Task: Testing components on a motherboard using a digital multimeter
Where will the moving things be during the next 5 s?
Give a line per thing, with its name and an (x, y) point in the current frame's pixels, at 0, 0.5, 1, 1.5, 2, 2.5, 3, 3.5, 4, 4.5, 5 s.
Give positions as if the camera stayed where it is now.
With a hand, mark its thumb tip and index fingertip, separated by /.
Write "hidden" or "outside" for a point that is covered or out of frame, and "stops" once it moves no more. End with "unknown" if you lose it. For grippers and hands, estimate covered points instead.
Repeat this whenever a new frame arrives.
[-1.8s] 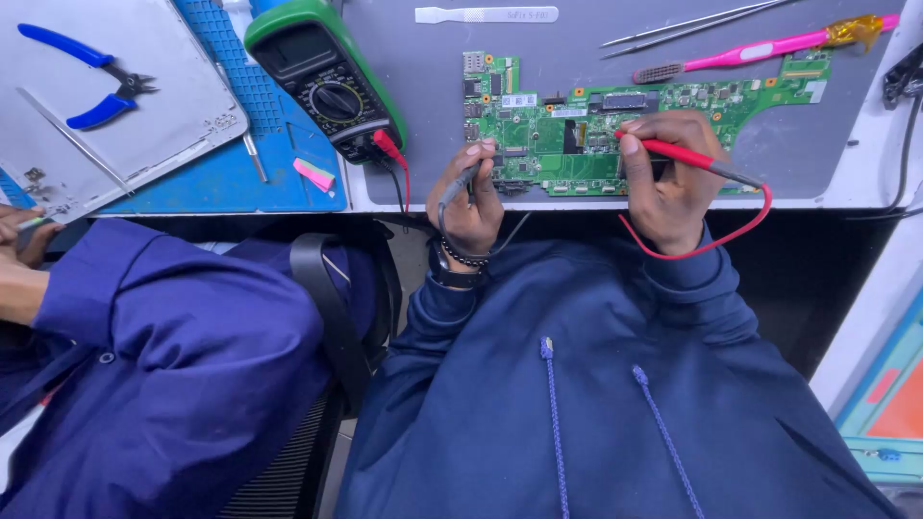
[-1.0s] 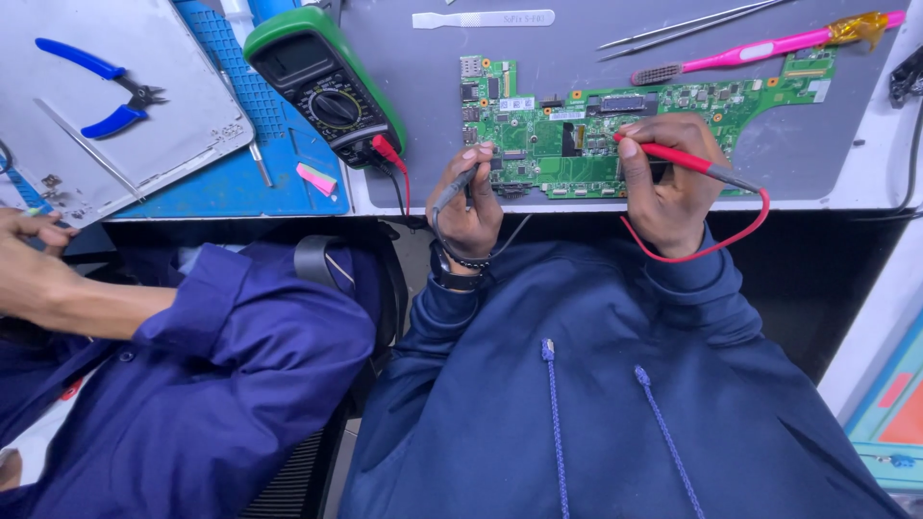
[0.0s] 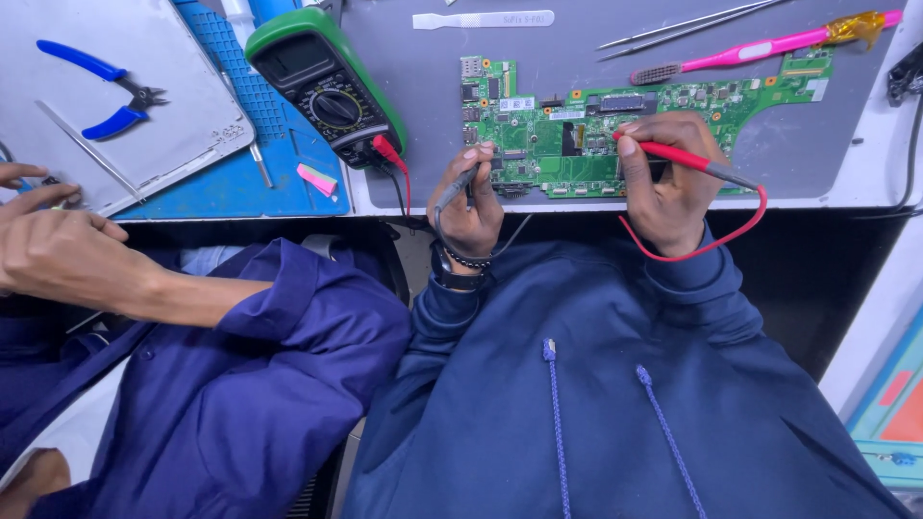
right hand: (626, 133)/(633, 138) (634, 132)/(645, 136) (620, 134)/(631, 140) (621, 134)/(630, 141) (620, 133)/(632, 139) (615, 137)/(627, 141) stops

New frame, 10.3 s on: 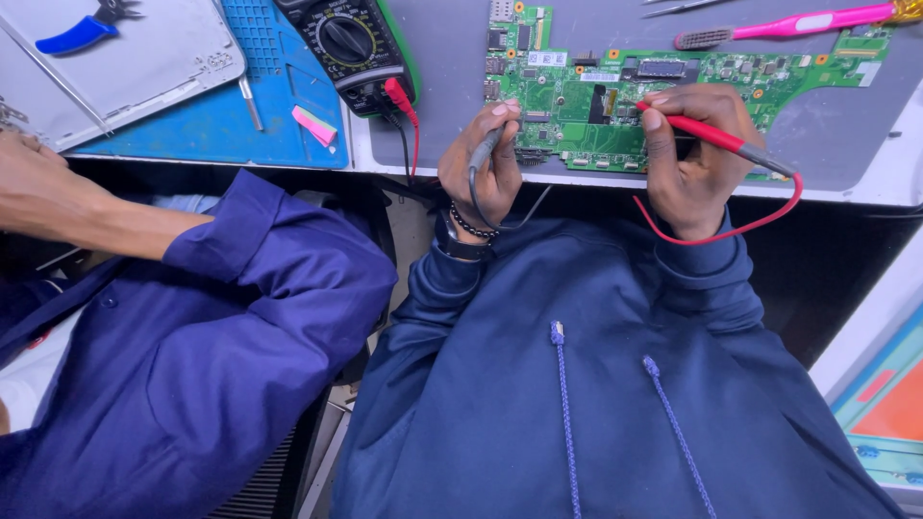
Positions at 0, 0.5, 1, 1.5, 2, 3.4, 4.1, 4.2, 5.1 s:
red multimeter probe: (711, 136) (709, 139) (711, 136) (710, 137) (711, 138) (709, 136) outside (916, 127) (886, 124)
right hand: (656, 104)/(662, 108) (653, 107)/(663, 111) (656, 106)/(665, 110) (655, 107)/(665, 111) (655, 107)/(663, 110) (654, 105)/(661, 109) (861, 98)/(877, 96) (840, 95)/(855, 89) (819, 88)/(820, 91)

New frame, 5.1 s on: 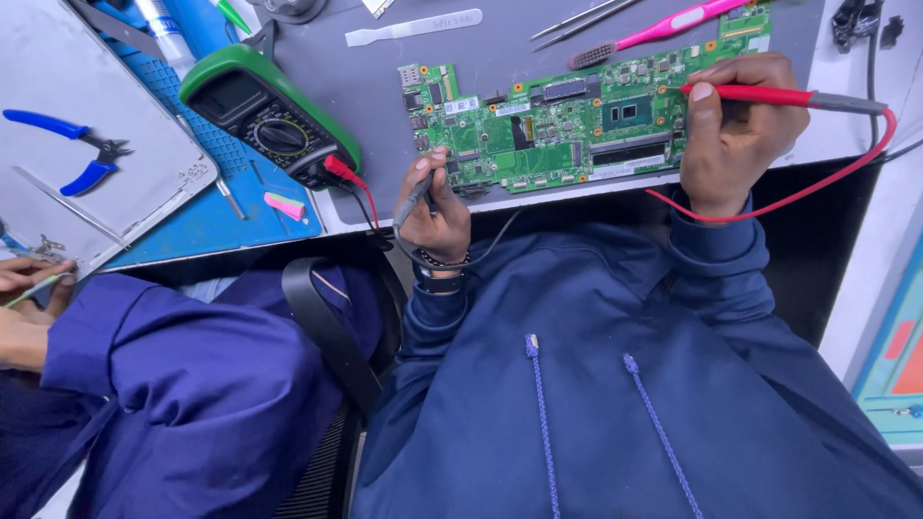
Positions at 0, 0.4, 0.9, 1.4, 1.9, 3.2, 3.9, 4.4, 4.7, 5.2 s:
red multimeter probe: (776, 97) (758, 113) (757, 113) (762, 114) (760, 113) (789, 86) (754, 95) stops
right hand: (704, 78)/(711, 79) (701, 85)/(701, 90) (697, 88)/(700, 92) (701, 87)/(704, 91) (700, 87)/(706, 92) (715, 78)/(722, 75) (682, 74)/(695, 75) stops

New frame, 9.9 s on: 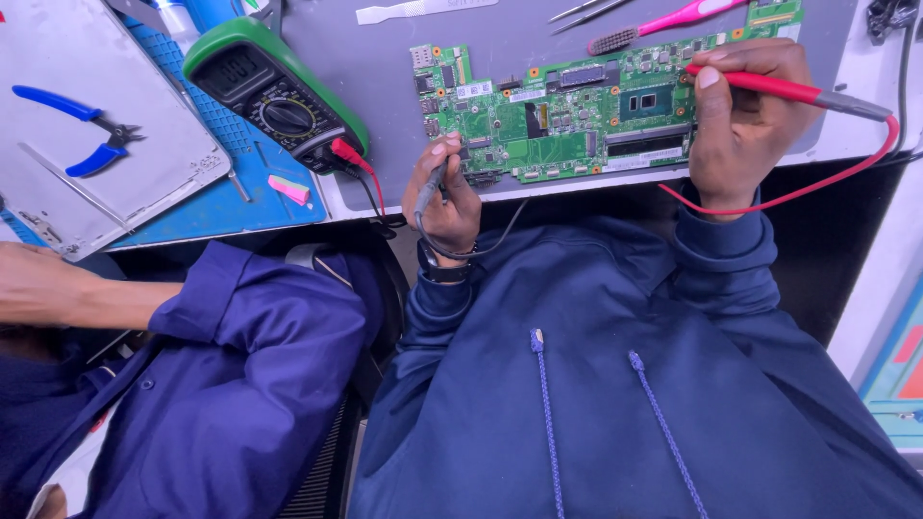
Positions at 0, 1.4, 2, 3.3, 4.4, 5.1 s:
red multimeter probe: (785, 89) (759, 63) (733, 39) (800, 34) (749, 29) (763, 49)
right hand: (714, 62)/(719, 66) (689, 26)/(699, 25) (673, 7)/(686, 16) (744, 32)/(745, 23) outside/(700, 1) (694, 16)/(708, 19)

